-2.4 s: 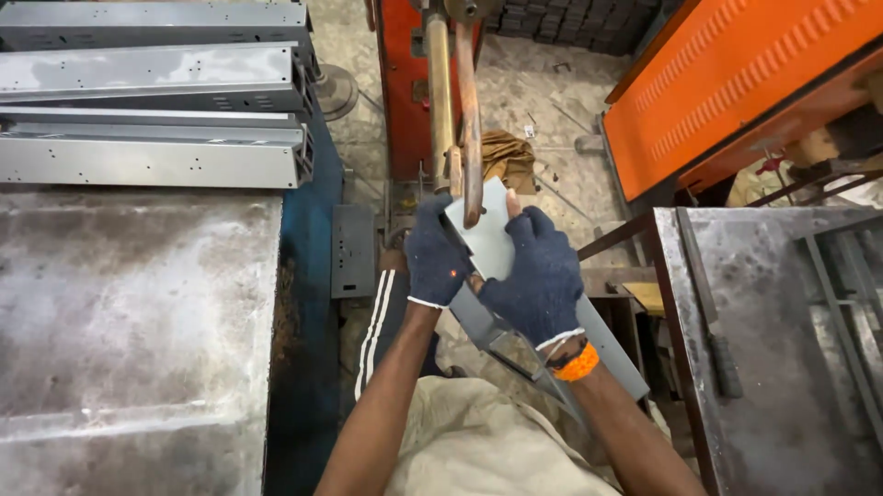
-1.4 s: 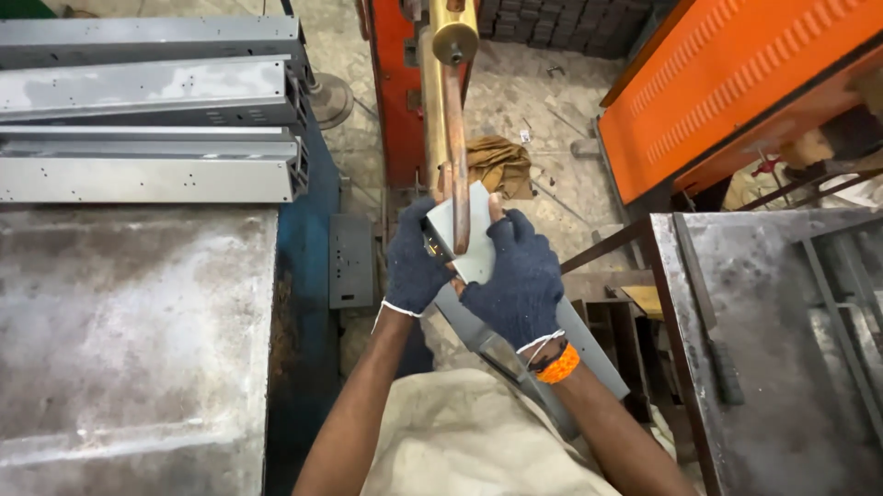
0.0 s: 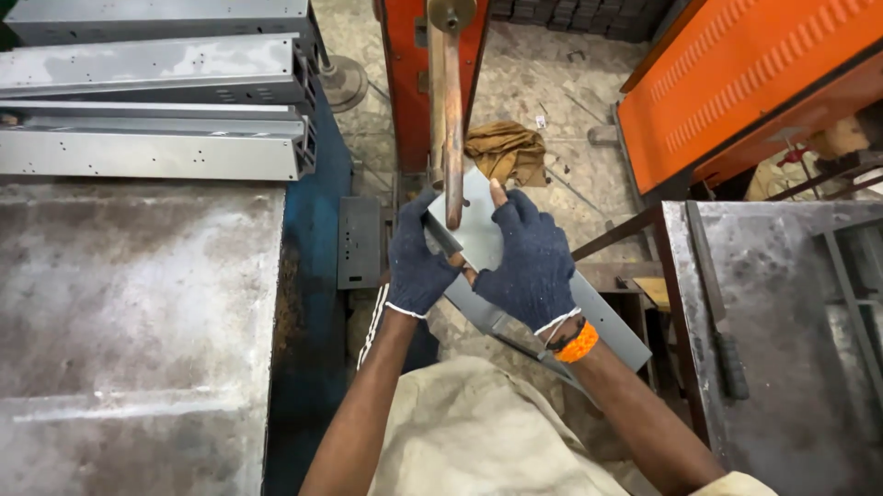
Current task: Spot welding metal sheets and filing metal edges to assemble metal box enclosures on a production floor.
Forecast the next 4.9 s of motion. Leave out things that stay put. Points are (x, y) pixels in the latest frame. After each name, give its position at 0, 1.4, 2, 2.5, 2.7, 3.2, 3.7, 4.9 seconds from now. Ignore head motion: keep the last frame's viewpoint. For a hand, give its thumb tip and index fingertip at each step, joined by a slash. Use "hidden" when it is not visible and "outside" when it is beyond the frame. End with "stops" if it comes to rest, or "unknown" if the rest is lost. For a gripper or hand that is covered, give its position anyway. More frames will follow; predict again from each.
grey sheet-metal enclosure frame: (524, 292) (532, 290) (543, 275) (547, 266) (550, 261) (551, 264) (533, 296) (515, 390)
small flat metal strip: (441, 234) (447, 245) (447, 237) (451, 241) (452, 244) (454, 245) (451, 237) (432, 306)
left hand: (464, 251)/(430, 198) (473, 249)/(423, 205) (482, 244)/(433, 203) (485, 246)/(432, 207) (484, 243)/(435, 208) (487, 248)/(433, 215) (474, 251)/(436, 199) (409, 290)/(418, 273)
right hand: (469, 270)/(496, 178) (462, 266)/(492, 176) (480, 271)/(492, 172) (488, 268)/(489, 175) (491, 266)/(487, 176) (491, 270)/(482, 179) (479, 273)/(499, 187) (448, 369)/(499, 281)

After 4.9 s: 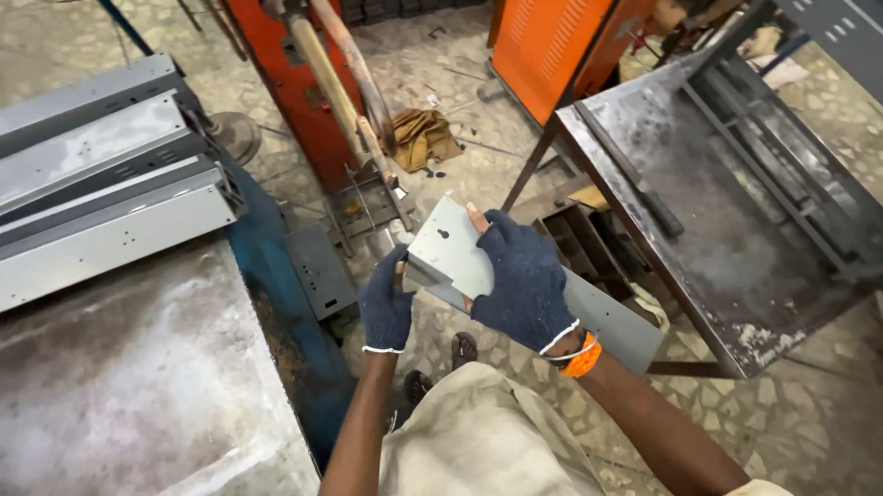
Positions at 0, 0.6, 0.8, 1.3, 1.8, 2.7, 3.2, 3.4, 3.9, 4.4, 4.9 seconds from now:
grey sheet-metal enclosure frame: (524, 296) (499, 279) (523, 268) (540, 250) (469, 290) (417, 316) (424, 327) (414, 329) (398, 371) (404, 363) (386, 301)
small flat metal strip: (425, 270) (421, 237) (442, 230) (471, 213) (511, 213) (412, 295) (301, 387) (338, 340) (382, 285) (368, 276) (341, 222)
left hand: (400, 265)/(401, 248) (401, 250)/(407, 273) (427, 243)/(430, 264) (467, 225)/(461, 233) (499, 241)/(506, 220) (435, 273)/(423, 246) (250, 436)/(237, 398) (181, 339)/(193, 336) (362, 291)/(370, 306) (350, 286)/(357, 300) (314, 228)/(334, 253)
right hand: (464, 301)/(473, 205) (599, 302)/(643, 179) (636, 283)/(674, 166) (666, 240)/(672, 155) (536, 265)/(530, 247) (463, 302)/(460, 283) (452, 324)/(471, 309) (460, 324)/(477, 309) (468, 321)/(458, 290) (447, 272)/(439, 244) (418, 264)/(425, 177)

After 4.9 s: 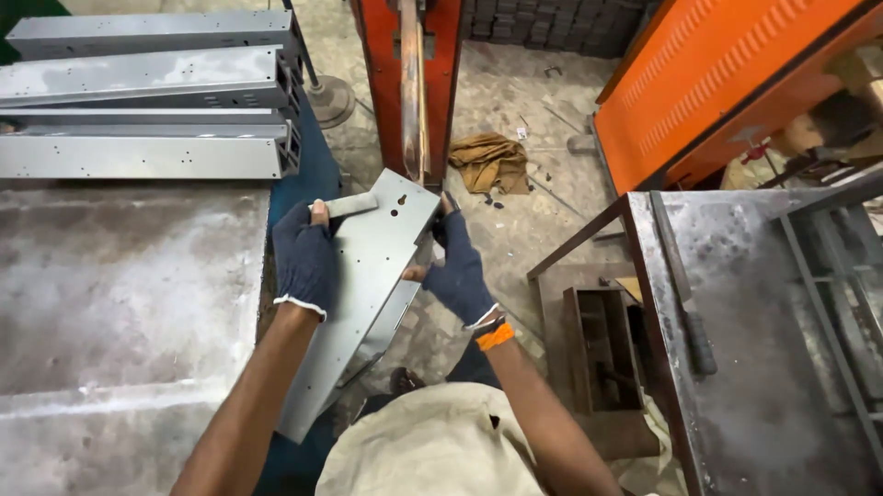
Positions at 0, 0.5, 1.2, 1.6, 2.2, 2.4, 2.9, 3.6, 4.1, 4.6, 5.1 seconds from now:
grey sheet-metal enclosure frame: (356, 296) (354, 256) (364, 262) (360, 257) (361, 262) (362, 262) (360, 261) (356, 266) stops
small flat metal strip: (348, 205) (343, 165) (377, 204) (406, 227) (459, 191) (455, 186) (439, 168) (434, 166) (432, 177) (430, 172) (436, 185)
left hand: (319, 201)/(329, 231) (316, 162)/(331, 181) (347, 198)/(358, 201) (360, 198)/(354, 175) (383, 193)/(373, 168) (384, 195)/(373, 175) (385, 192)/(375, 173) (382, 190)/(367, 172) (378, 193)/(370, 173) (375, 194)/(365, 172) (377, 197)/(363, 176)
right hand: (399, 274)/(447, 195) (403, 232)/(437, 168) (407, 248)/(430, 225) (419, 238)/(422, 241) (463, 203)/(462, 188) (462, 206)/(462, 179) (450, 180)/(439, 164) (401, 205)/(437, 164) (403, 213)/(431, 173) (411, 212)/(429, 168) (430, 190)/(427, 181)

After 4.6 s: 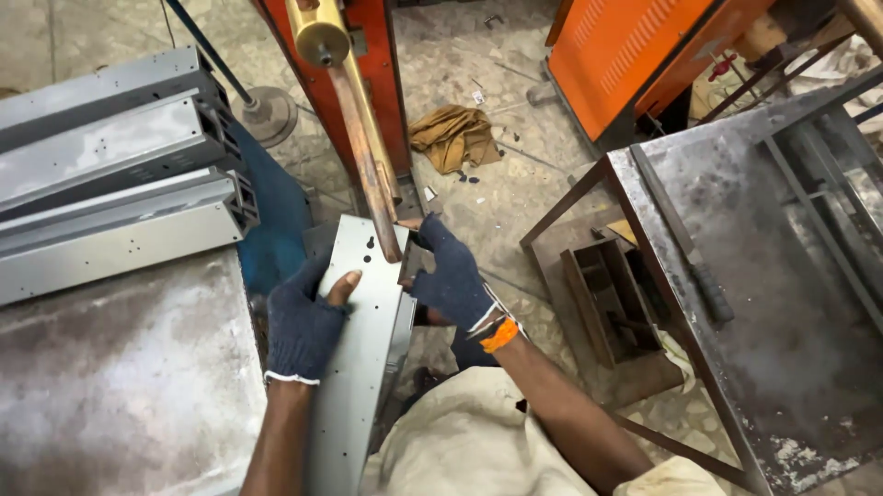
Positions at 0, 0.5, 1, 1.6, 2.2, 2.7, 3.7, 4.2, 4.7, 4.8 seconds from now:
grey sheet-metal enclosure frame: (353, 355) (355, 356) (353, 361) (351, 358) (349, 359) (344, 359) (352, 353) (361, 339) (357, 339) (333, 340)
left hand: (357, 274)/(339, 248) (360, 275)/(337, 252) (360, 279)/(343, 255) (361, 276)/(343, 253) (362, 278)/(341, 254) (358, 277)/(337, 252) (365, 269)/(351, 247) (369, 251)/(353, 233) (364, 252)/(354, 236) (351, 250)/(339, 243)
right hand: (400, 275)/(405, 223) (412, 240)/(406, 230) (412, 242)/(406, 231) (413, 239)/(413, 232) (396, 297)/(408, 237) (387, 282)/(405, 235) (409, 254)/(415, 230) (404, 254)/(422, 208) (410, 272)/(422, 221) (406, 284)/(421, 231)

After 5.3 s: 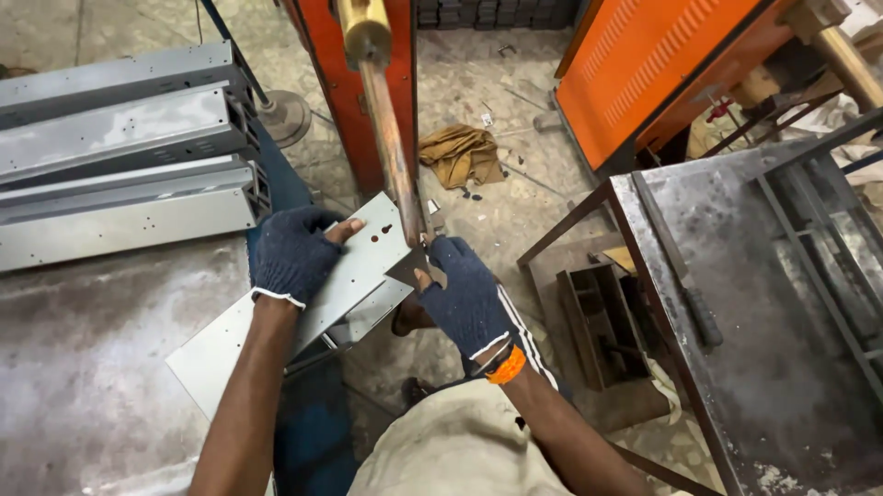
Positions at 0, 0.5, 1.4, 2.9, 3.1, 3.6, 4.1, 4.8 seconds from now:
grey sheet-metal enclosure frame: (310, 310) (307, 299) (323, 327) (421, 428) (443, 423) (463, 375) (531, 360) (826, 344)
small flat metal strip: (426, 255) (429, 253) (431, 252) (478, 320) (476, 302) (393, 334) (262, 386) (511, 250)
left hand: (361, 224)/(344, 226) (363, 225)/(344, 225) (361, 240)/(338, 245) (463, 316)/(457, 303) (476, 318)/(465, 312) (392, 321)/(382, 330) (281, 349)/(276, 329) (533, 239)/(525, 243)
right hand: (420, 274)/(428, 246) (429, 264)/(432, 251) (430, 256)/(435, 250) (500, 312)/(489, 302) (564, 303)/(554, 282) (522, 330)/(526, 311) (527, 365)/(563, 324) (750, 299)/(798, 304)

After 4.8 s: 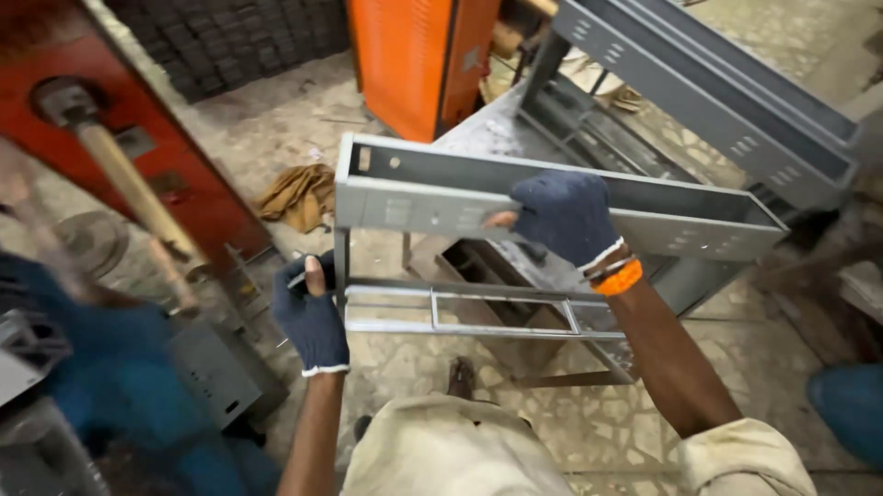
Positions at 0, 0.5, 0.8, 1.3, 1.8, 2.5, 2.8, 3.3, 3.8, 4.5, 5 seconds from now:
grey sheet-metal enclosure frame: (531, 241) (671, 142) (664, 141) (680, 117) (557, 170) stops
small flat metal strip: (298, 280) (451, 248) hidden hidden hidden (330, 328) hidden hidden hidden hidden hidden
long flat file with black handle: (487, 208) (487, 208) (487, 208) (487, 208) (487, 208) (487, 208) (487, 208) (486, 203) (366, 232) (169, 312) (173, 320)
left hand: (310, 261)/(315, 266) (473, 249)/(474, 255) (483, 253)/(484, 262) (482, 248)/(484, 258) (442, 256)/(462, 270) (333, 338)/(344, 342) (306, 339)/(323, 348) (317, 346)/(335, 357) (177, 360)/(190, 363) (98, 351)/(116, 332) (104, 359)/(134, 339)
right hand: (490, 227)/(529, 213) (572, 107)/(600, 103) (598, 121)/(596, 98) (601, 104)/(600, 78) (576, 103)/(589, 68) (324, 310)/(324, 321) (351, 283)/(355, 280) (514, 244)/(521, 224) (407, 277)/(402, 257) (270, 272)/(261, 241) (268, 279)/(254, 256)

